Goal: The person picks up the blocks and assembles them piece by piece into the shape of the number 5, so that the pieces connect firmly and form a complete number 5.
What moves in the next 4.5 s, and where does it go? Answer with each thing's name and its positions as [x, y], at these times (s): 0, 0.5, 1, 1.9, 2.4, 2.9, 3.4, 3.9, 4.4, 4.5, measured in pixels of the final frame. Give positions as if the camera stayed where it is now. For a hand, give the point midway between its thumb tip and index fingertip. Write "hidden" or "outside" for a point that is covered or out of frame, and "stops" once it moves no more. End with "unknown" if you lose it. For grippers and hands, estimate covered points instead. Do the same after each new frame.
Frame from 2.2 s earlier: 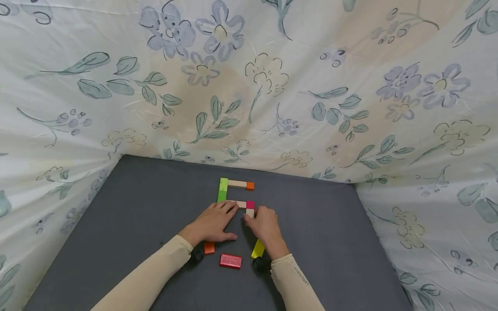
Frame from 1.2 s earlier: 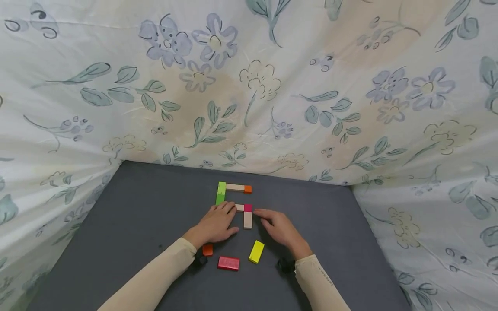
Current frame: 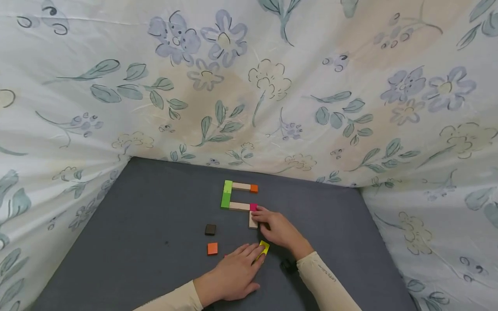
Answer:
yellow rectangular block: [264, 248] [260, 249] [255, 245] [251, 238] stops
left hand: [265, 276] [260, 275] [257, 269] [253, 262] stops

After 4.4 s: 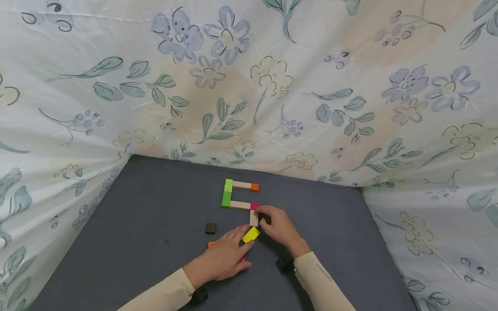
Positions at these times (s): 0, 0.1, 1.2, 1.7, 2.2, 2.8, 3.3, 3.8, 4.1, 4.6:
red rectangular block: hidden hidden [237, 263] [235, 255] [236, 251] [238, 249] [239, 248] [238, 247] [232, 246] [232, 246]
right hand: [259, 216] [260, 215] [255, 248] [254, 249] [253, 249] [254, 250] [253, 250] [254, 250] [253, 249] [244, 256]

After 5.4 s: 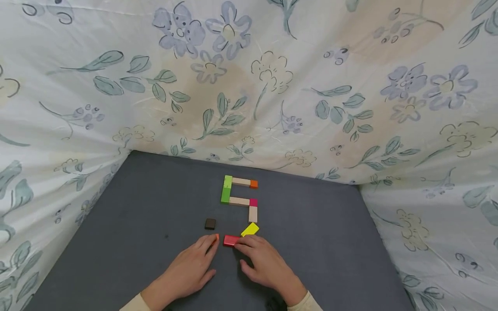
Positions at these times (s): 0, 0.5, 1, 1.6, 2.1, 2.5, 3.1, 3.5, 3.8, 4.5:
left hand: [220, 259] [223, 254] [225, 252] [224, 253] [225, 253] [224, 252] [216, 241] [210, 237] [210, 236] [213, 234]
right hand: [238, 256] [237, 255] [238, 256] [237, 256] [236, 254] [236, 252] [232, 244] [221, 246] stops

